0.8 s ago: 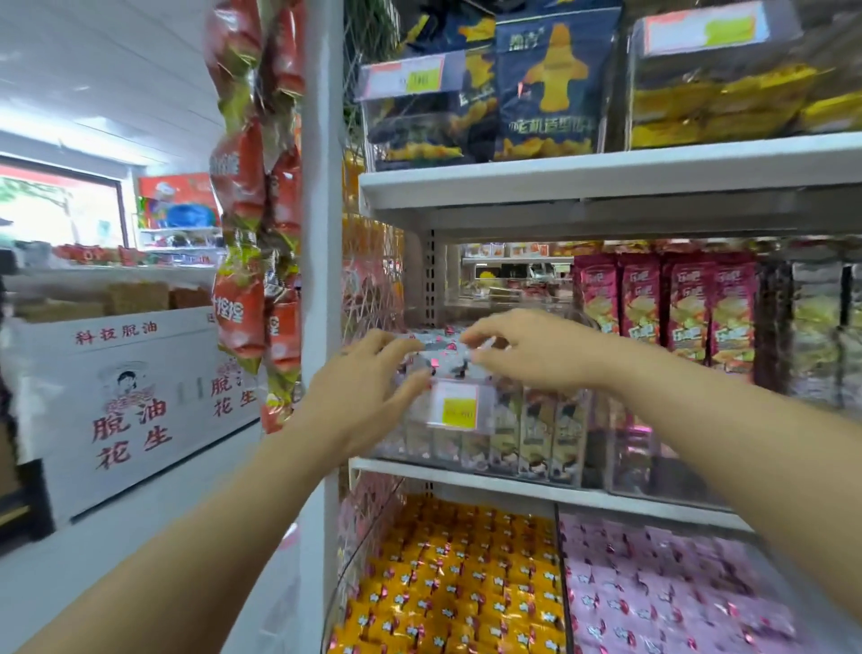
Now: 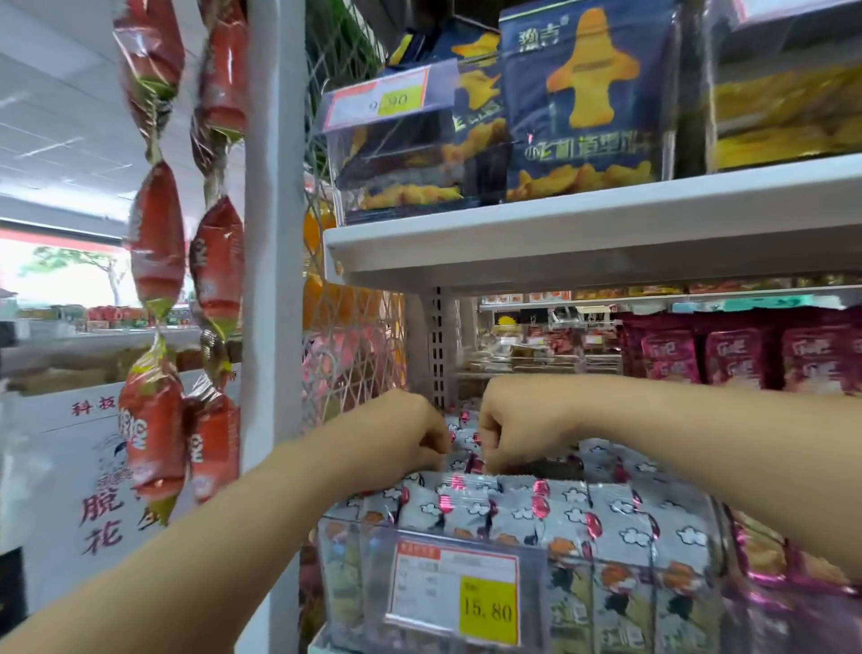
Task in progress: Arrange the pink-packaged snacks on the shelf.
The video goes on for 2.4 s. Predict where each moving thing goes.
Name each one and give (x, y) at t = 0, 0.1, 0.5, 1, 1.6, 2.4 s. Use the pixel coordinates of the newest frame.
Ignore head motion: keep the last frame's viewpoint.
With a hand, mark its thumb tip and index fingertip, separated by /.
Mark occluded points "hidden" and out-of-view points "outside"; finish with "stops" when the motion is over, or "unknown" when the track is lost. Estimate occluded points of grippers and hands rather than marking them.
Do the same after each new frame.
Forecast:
bunch of pink snack packets: (748, 391) (748, 391) (748, 391) (830, 453) (814, 446) outside
left hand: (444, 454)/(443, 456) (454, 452)/(452, 460) (461, 427)/(469, 424) (709, 386)/(699, 324) (711, 422)/(756, 302) outside
right hand: (474, 466)/(502, 462) (470, 469)/(501, 457) (489, 418)/(489, 415) (857, 408)/(783, 354) outside/(771, 356) outside

